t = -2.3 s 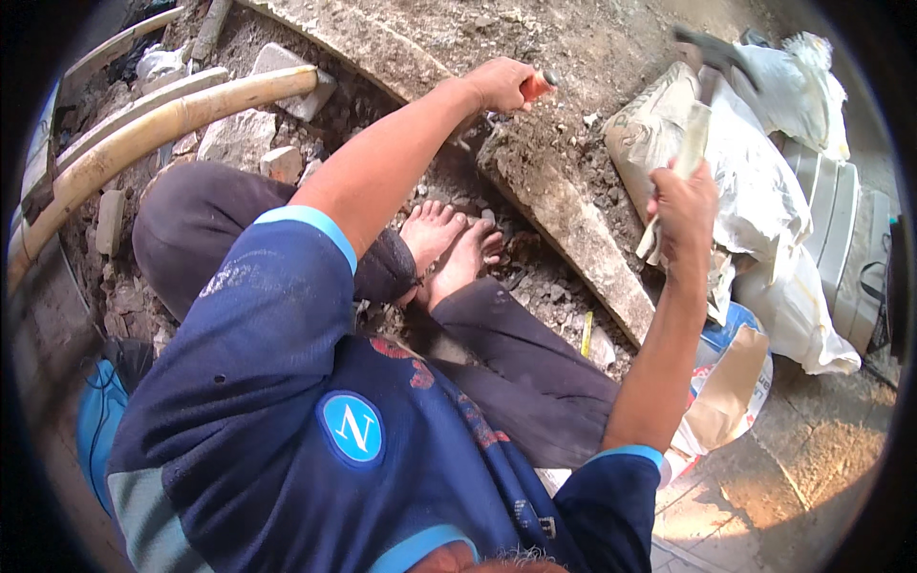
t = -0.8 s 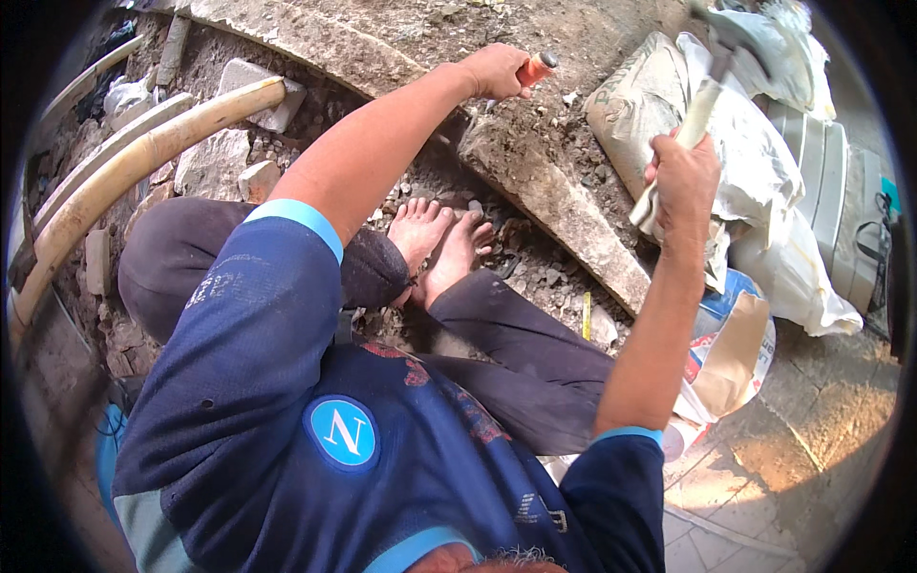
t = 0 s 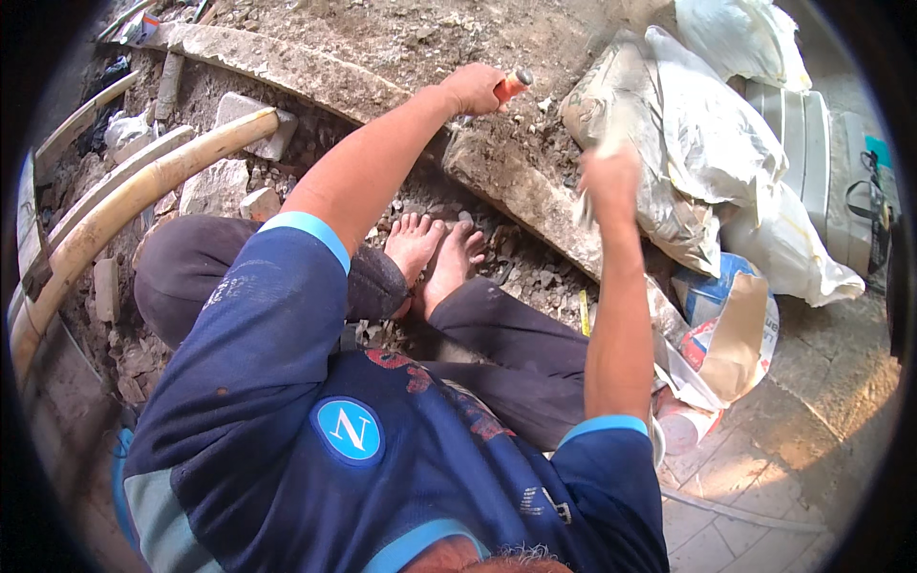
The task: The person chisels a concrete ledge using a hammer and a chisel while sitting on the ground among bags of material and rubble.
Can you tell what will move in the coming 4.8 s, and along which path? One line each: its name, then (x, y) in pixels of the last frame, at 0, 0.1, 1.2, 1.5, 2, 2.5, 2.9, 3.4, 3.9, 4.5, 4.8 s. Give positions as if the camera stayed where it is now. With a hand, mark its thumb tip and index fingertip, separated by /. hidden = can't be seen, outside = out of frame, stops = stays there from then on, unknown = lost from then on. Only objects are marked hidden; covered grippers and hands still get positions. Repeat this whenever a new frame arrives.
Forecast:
claw hammer with white handle: (613, 117) (575, 133) (565, 132) (708, 169) (684, 207) (694, 211) (685, 213) (694, 221) (694, 210) (669, 207) (646, 203)
chisel with orange handle: (499, 95) (495, 96) (486, 94) (464, 35) (468, 49) (464, 74) (462, 94) (470, 83) (462, 65) (474, 82) (461, 85)
left hand: (501, 98)/(497, 97) (500, 101)/(495, 96) (486, 105)/(479, 93) (475, 52)/(467, 39) (484, 49)/(472, 40) (484, 32)/(473, 25) (474, 107)/(470, 80) (484, 90)/(487, 69) (476, 72)/(475, 57) (480, 87)/(483, 71) (473, 86)/(473, 67)
right hand: (593, 160)/(601, 151) (588, 168)/(593, 158) (574, 168)/(584, 160) (663, 194)/(675, 190) (645, 245)/(659, 237) (652, 249)/(664, 242) (643, 258)/(657, 249) (654, 258)/(666, 251) (654, 252)/(668, 245) (633, 250)/(646, 242) (615, 249)/(627, 241)

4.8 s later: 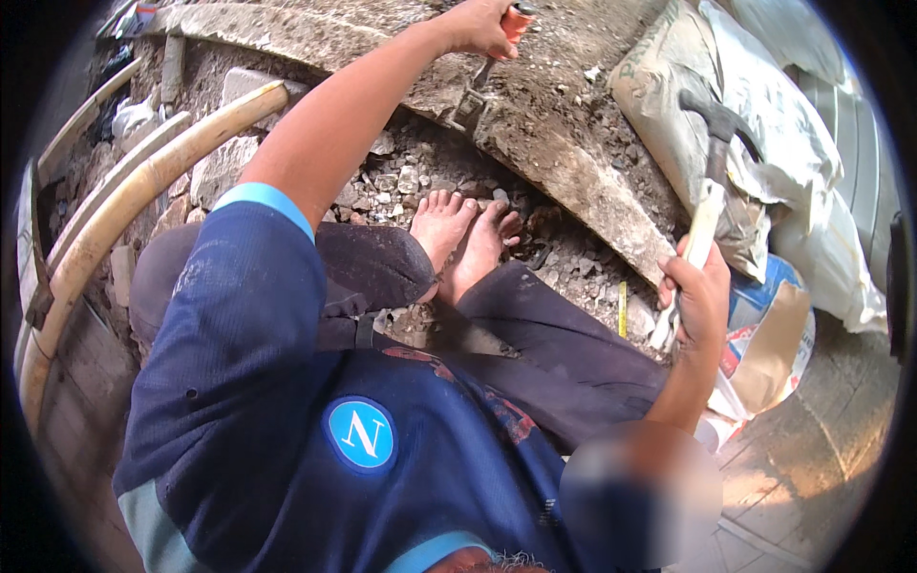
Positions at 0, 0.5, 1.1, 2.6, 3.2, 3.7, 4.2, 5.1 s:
claw hammer with white handle: (708, 208) (660, 196) (650, 191) (624, 75) (693, 15) (663, 39) (590, 63) (695, 31)
left hand: (512, 49)/(512, 28) (512, 50)/(507, 33) (513, 70)/(503, 46) (519, 65)/(507, 49) (513, 66)/(501, 51) (515, 66)/(505, 50) (506, 60)/(502, 42) (508, 74)/(498, 58)
right hand: (667, 256)/(681, 248) (632, 225)/(639, 237) (632, 211)/(628, 218) (612, 102)/(624, 91) (659, 69)/(664, 59) (623, 92)/(635, 77) (606, 103)/(604, 99) (655, 66)/(662, 63)

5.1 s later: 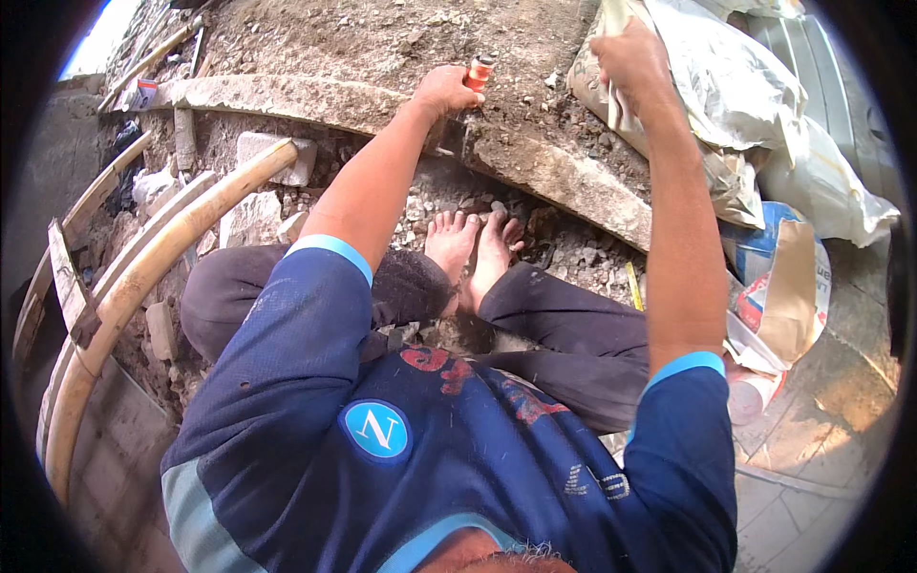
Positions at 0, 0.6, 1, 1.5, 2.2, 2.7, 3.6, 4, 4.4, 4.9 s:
claw hammer with white handle: (616, 14) (723, 100) (737, 183) (630, 98) (569, 73) (599, 87) (706, 193) (688, 188) (678, 197) (675, 196)
chisel with orange handle: (471, 89) (482, 35) (488, 90) (473, 84) (482, 92) (480, 96) (434, 107) (437, 104) (435, 109) (426, 105)
left hand: (482, 100)/(472, 88) (489, 39)/(485, 34) (487, 95)/(492, 89) (487, 87)/(473, 76) (477, 96)/(476, 90) (480, 102)/(479, 103) (449, 104)/(416, 101) (457, 99)/(432, 96) (452, 105)/(429, 106) (445, 96)/(417, 102)
right hand: (592, 56)/(599, 52) (695, 132)/(702, 127) (709, 213)/(720, 208) (630, 143)/(634, 136) (579, 111)/(577, 97) (600, 131)/(602, 125) (670, 240)/(685, 228) (660, 234)/(671, 223) (653, 238)/(664, 230) (653, 240)/(663, 230)

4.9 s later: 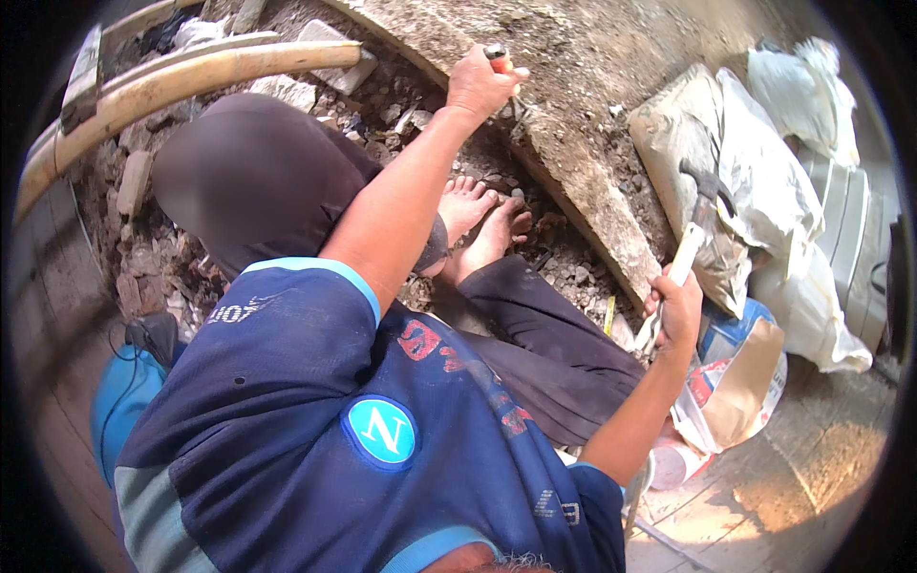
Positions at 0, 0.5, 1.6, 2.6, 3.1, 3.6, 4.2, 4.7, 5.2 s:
claw hammer with white handle: (688, 248) (715, 250) (746, 374) (687, 322) (684, 325) (662, 327) (741, 208) (796, 280) (714, 233)
chisel with orange handle: (504, 73) hidden (391, 62) (464, 95) (359, 128) (390, 165) hidden hidden (562, 40)
left hand: (526, 74)/(497, 66) outside (296, 97)/(298, 82) (337, 98)/(339, 80) (346, 103)/(356, 79) (343, 124)/(353, 106) (391, 13)/outside outside (587, 34)/(579, 32)
right hand: (654, 278)/(665, 273) (681, 265)/(692, 264) (711, 387)/(718, 391) (656, 371)/(653, 368) (654, 380)/(652, 378) (648, 363)/(652, 365) (736, 226)/(737, 249) (782, 299)/(768, 317) (700, 249)/(692, 271)

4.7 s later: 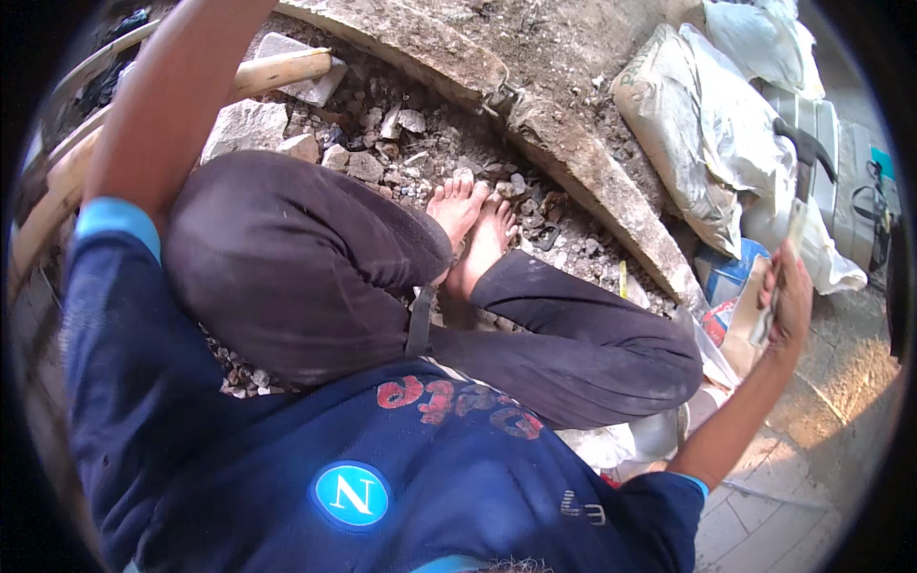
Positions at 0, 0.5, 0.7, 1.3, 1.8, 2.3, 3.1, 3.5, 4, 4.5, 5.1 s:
claw hammer with white handle: (795, 225) (720, 193) (707, 185) (684, 172) (676, 126) (633, 82) (635, 79) (633, 79) (637, 63) (674, 31) (670, 45)
chisel with orange handle: hidden (543, 20) (526, 43) (545, 52) (538, 55) (536, 59) (536, 53) (539, 57) (544, 60) (530, 62) (533, 60)
left hand: outside (569, 12)/(559, 10) (545, 37)/(540, 33) (559, 57)/(559, 42) (550, 62)/(549, 48) (547, 61)/(550, 44) (550, 53)/(548, 40) (549, 59)/(550, 49) (556, 65)/(554, 54) (549, 65)/(542, 52) (546, 63)/(538, 51)
right hand: (787, 243)/(775, 260) (710, 209)/(705, 231) (698, 202)/(695, 222) (678, 191)/(678, 209) (669, 142)/(673, 167) (618, 110)/(627, 116) (622, 103)/(630, 111) (620, 102)/(628, 112) (653, 98)/(654, 91) (668, 66)/(671, 63) (652, 75)/(656, 81)

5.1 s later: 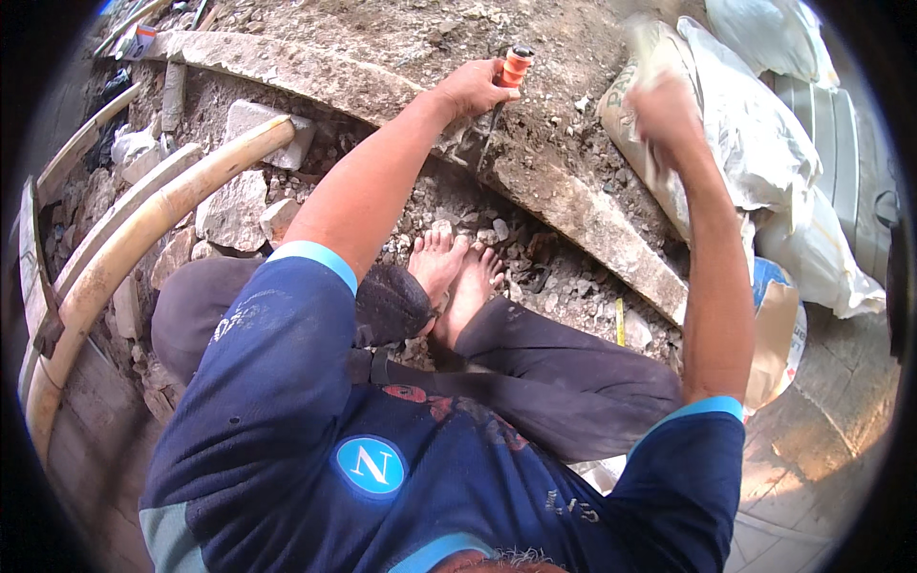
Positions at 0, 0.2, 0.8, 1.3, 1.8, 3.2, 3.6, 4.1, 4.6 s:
claw hammer with white handle: (652, 54) (653, 27) (591, 84) (622, 60) (695, 38) (725, 221) (729, 223) (716, 218) (700, 219)
chisel with orange handle: (504, 90) (499, 90) (501, 92) (496, 92) (506, 93) (494, 84) (489, 62) (502, 60) (499, 83)
left hand: (517, 93)/(510, 77) (519, 94)/(509, 79) (514, 96)/(505, 80) (514, 86)/(507, 72) (521, 98)/(514, 85) (503, 80)/(499, 78) (518, 40)/(506, 35) (516, 50)/(505, 46) (522, 94)/(507, 61)
right hand: (633, 97)/(640, 102) (652, 81)/(656, 71) (612, 121)/(610, 115) (631, 98)/(636, 95) (671, 69)/(672, 71) (695, 260)/(705, 253) (695, 261)/(706, 254) (685, 263)/(697, 256) (674, 267)/(683, 259)

